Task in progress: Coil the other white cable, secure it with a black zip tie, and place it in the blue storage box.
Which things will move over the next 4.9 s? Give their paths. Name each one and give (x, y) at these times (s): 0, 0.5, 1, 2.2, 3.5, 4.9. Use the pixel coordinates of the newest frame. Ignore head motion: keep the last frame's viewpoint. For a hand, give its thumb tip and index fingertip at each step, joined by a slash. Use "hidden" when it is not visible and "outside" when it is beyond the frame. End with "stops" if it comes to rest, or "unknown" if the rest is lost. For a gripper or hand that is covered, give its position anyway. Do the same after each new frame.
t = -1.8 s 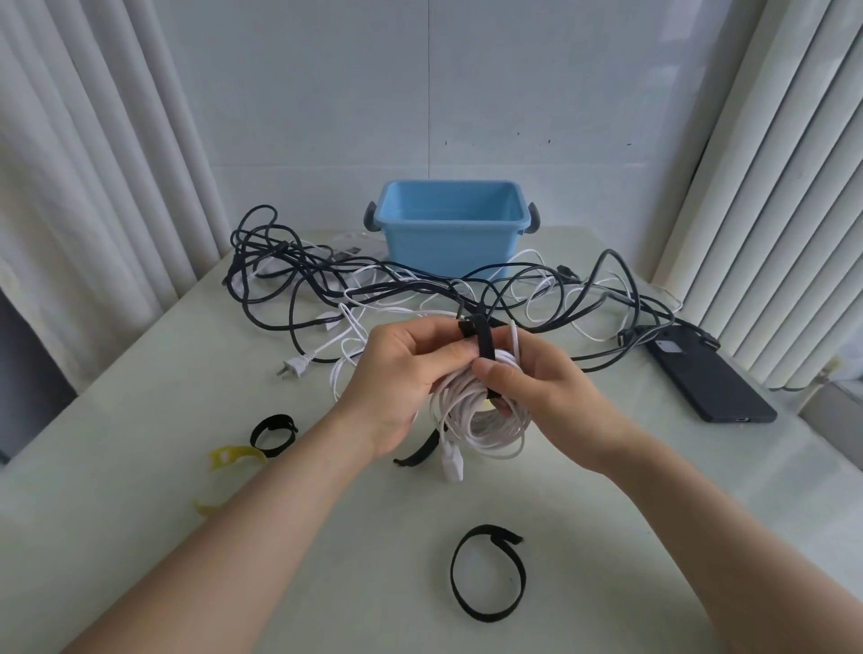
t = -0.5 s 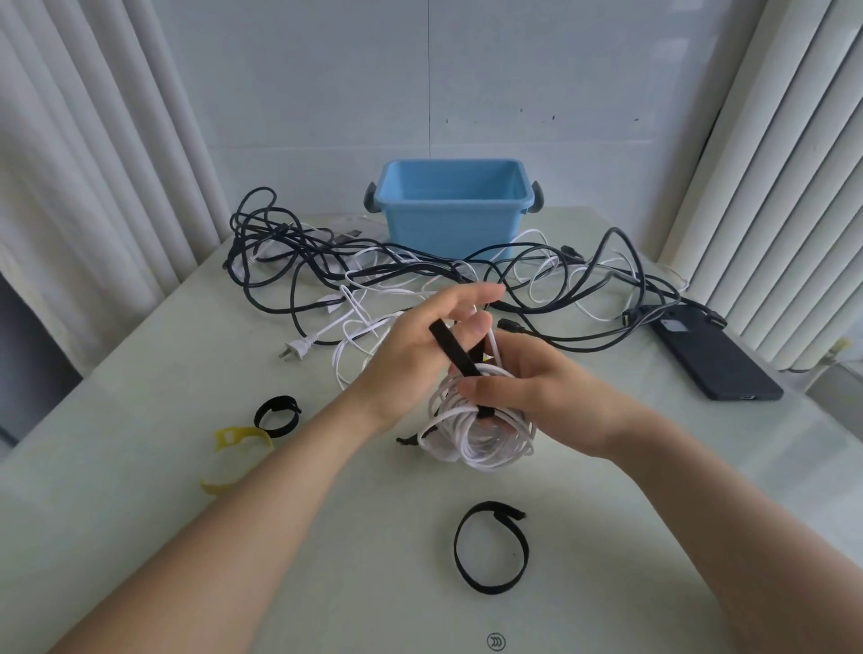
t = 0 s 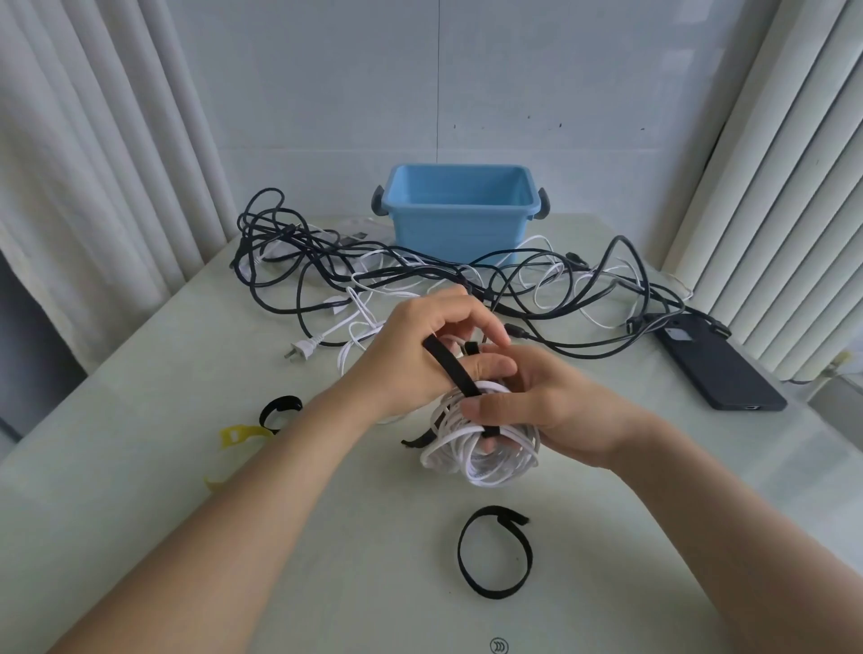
coiled white cable: (481, 438) (481, 423) (484, 409) (479, 417) (488, 410) (467, 347)
black cable tie: (458, 375) (471, 355) (497, 342) (482, 340) (486, 348) hidden
left hand: (515, 364)/(506, 344) (485, 344)/(480, 318) (472, 331)/(475, 338) (487, 323)/(483, 323) (489, 358)/(494, 345) (446, 280)/(466, 297)
right hand: (462, 412)/(463, 401) (464, 385)/(451, 350) (475, 352)/(460, 348) (476, 369)/(450, 374) (479, 363)/(475, 352) (460, 361)/(450, 331)

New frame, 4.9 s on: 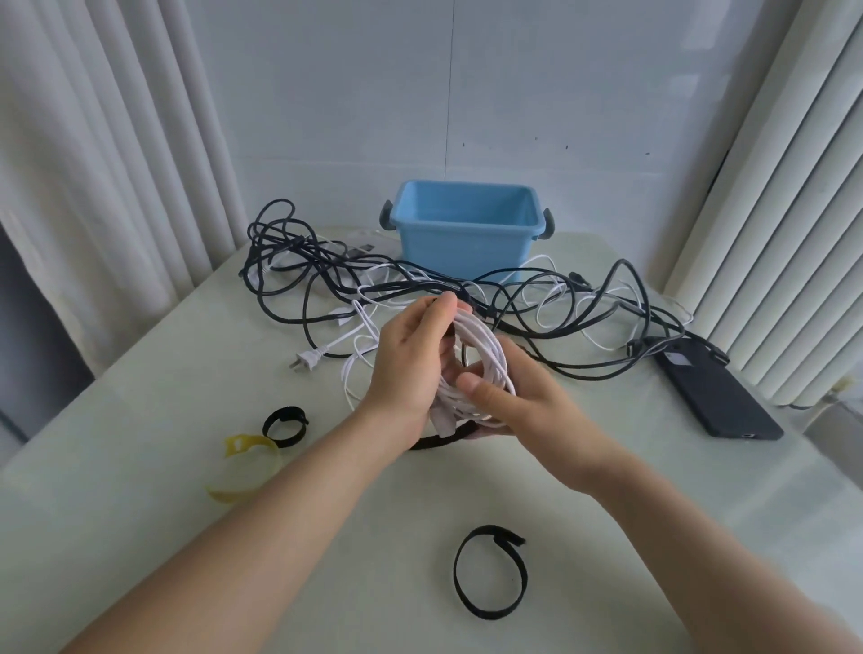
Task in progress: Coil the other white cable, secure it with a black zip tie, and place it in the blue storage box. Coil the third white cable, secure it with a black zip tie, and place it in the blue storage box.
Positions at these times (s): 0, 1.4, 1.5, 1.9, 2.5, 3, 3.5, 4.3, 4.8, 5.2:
coiled white cable: (469, 367) (479, 157) (473, 166) (434, 214) hidden hidden hidden hidden hidden hidden
black cable tie: hidden (455, 142) (450, 156) (412, 210) hidden hidden hidden hidden hidden hidden
white cable with two-prong plug: (359, 337) (359, 337) (359, 337) (359, 337) (359, 337) (359, 337) (359, 337) (423, 369) (402, 354) (436, 352)
left hand: (451, 300)/(470, 318) (443, 214)/(446, 211) (435, 237)/(444, 227) (432, 255)/(442, 240) (407, 225)/(420, 200) (451, 339)/(463, 333) (406, 410)/(421, 410) (312, 342)/(318, 350) (325, 291)/(355, 286) (452, 228)/(461, 253)
right hand: (462, 381)/(453, 350) (485, 159)/(486, 161) (479, 165)/(483, 168) (442, 210)/(446, 217) (482, 195)/(473, 201) (471, 343)/(467, 340) (509, 386)/(490, 389) (486, 346)/(485, 337) (376, 282)/(366, 266) (442, 231)/(453, 245)

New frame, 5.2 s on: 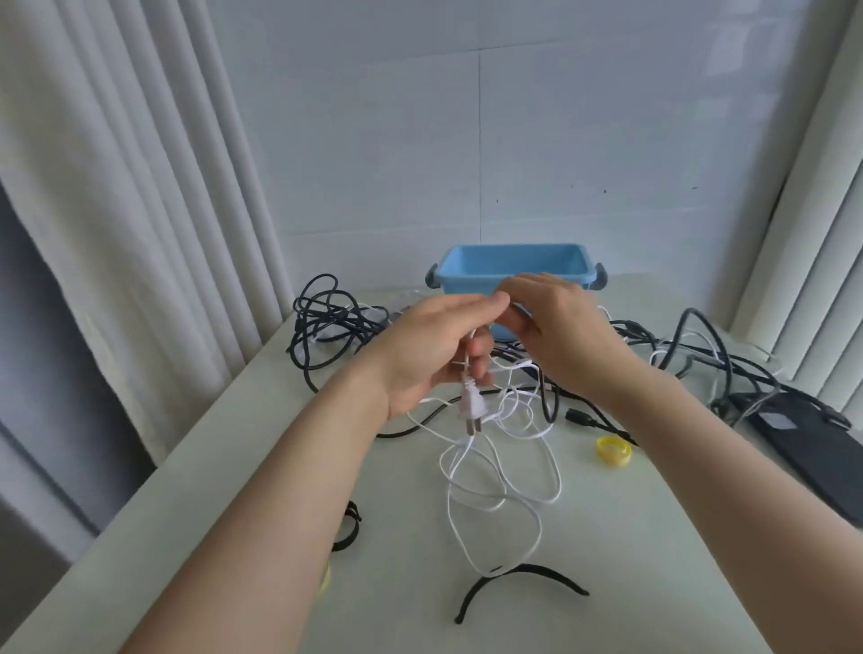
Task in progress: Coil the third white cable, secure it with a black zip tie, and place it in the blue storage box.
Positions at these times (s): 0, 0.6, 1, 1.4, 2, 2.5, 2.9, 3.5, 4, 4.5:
white cable with two-prong plug: (496, 445) (522, 397) (523, 404) (534, 412) (471, 347) (474, 339) (483, 354) (469, 341) (479, 334) (461, 354)
left hand: (502, 305)/(514, 331) (371, 229)/(377, 235) (404, 244)/(426, 259) (496, 292)/(504, 331) (410, 232)/(432, 261) (426, 225)/(437, 265) (360, 201)/(377, 231) (441, 238)/(469, 270) (410, 233)/(415, 228) (461, 285)/(477, 284)
right hand: (490, 306)/(502, 317) (539, 325)/(545, 335) (509, 344)/(499, 341) (512, 312)/(517, 321) (528, 366)/(537, 383) (523, 345)/(506, 284) (543, 377)/(547, 386) (493, 347)/(490, 266) (541, 341)/(547, 355) (484, 375)/(479, 380)

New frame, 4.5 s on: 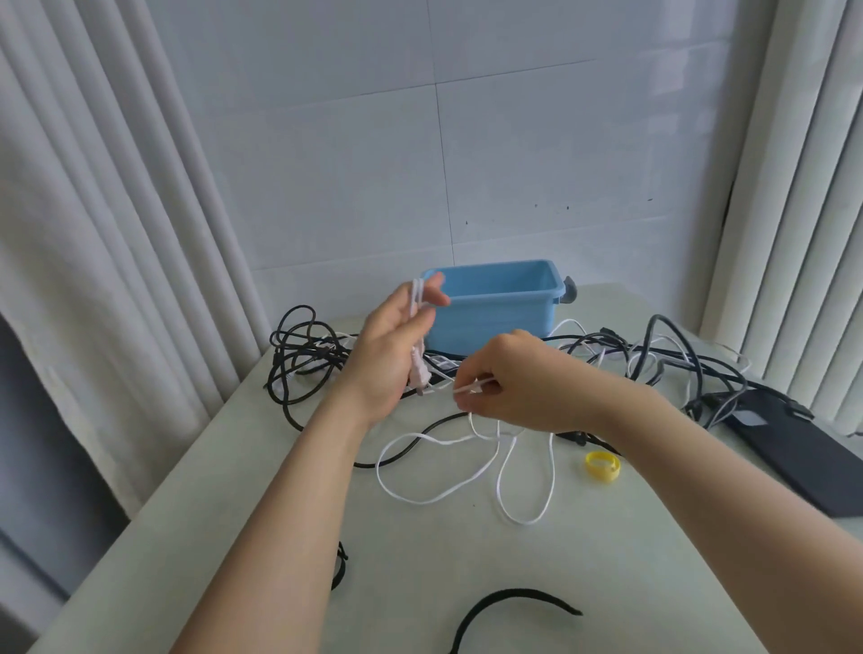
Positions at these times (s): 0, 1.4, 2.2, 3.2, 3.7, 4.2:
white cable with two-prong plug: (438, 378) (396, 348) (460, 387) (348, 329) (433, 396) (453, 363)
left hand: (433, 309)/(447, 308) (353, 262)/(380, 264) (471, 334)/(482, 369) (327, 260)/(326, 251) (457, 353)/(462, 381) (429, 305)/(450, 338)
right hand: (461, 397)/(457, 403) (489, 409)/(497, 415) (492, 316)/(526, 319) (483, 444)/(484, 448) (502, 317)/(498, 318) (472, 409)/(431, 375)

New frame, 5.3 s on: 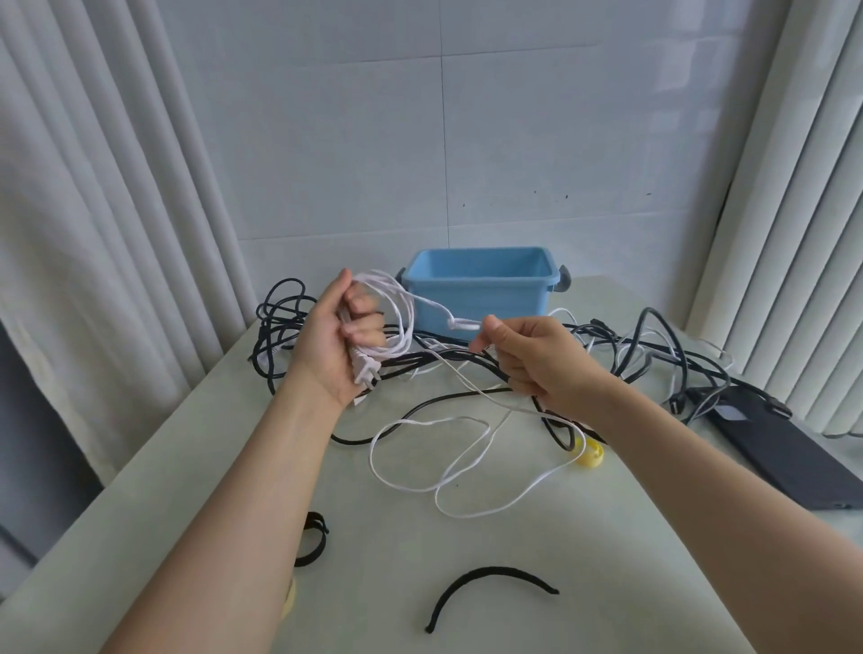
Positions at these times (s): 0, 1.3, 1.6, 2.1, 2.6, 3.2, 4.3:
white cable with two-prong plug: (387, 324) (427, 346) (454, 355) (392, 298) (370, 302) (460, 335) (432, 334)
left hand: (354, 273)/(351, 297) (448, 304)/(452, 347) (466, 314)/(474, 360) (383, 241)/(397, 223) (392, 303)/(406, 292) (469, 308)/(508, 308) (458, 335)/(475, 353)
right hand: (486, 319)/(476, 352) (452, 365)/(456, 394) (510, 276)/(519, 287) (472, 363)/(475, 384) (453, 392)/(462, 396) (512, 281)/(514, 312) (486, 316)/(500, 307)

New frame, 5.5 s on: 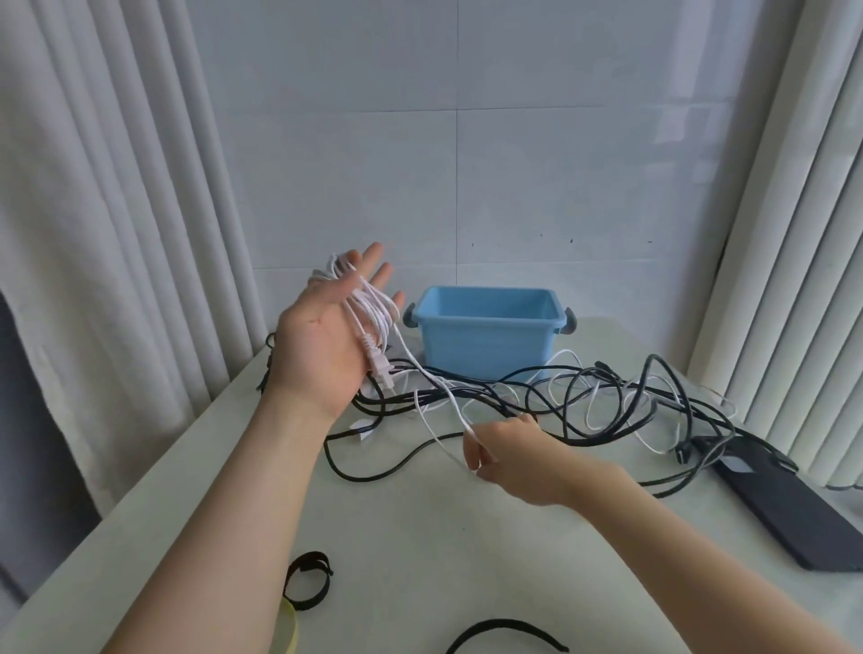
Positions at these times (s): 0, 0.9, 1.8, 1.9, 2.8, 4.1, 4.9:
white cable with two-prong plug: (367, 310) (468, 394) (384, 326) (390, 340) (493, 432) (473, 400) (494, 445)
left hand: (365, 277)/(369, 258) (485, 430)/(488, 432) (412, 347)/(411, 292) (419, 366)/(426, 315) (517, 458)/(495, 460) (500, 371)/(505, 409) (497, 381)/(490, 430)
right hand: (485, 464)/(474, 465) (546, 313)/(540, 321) (491, 462)/(461, 463) (489, 449)/(471, 460) (543, 331)/(576, 359) (500, 362)/(518, 369) (499, 367)/(466, 406)

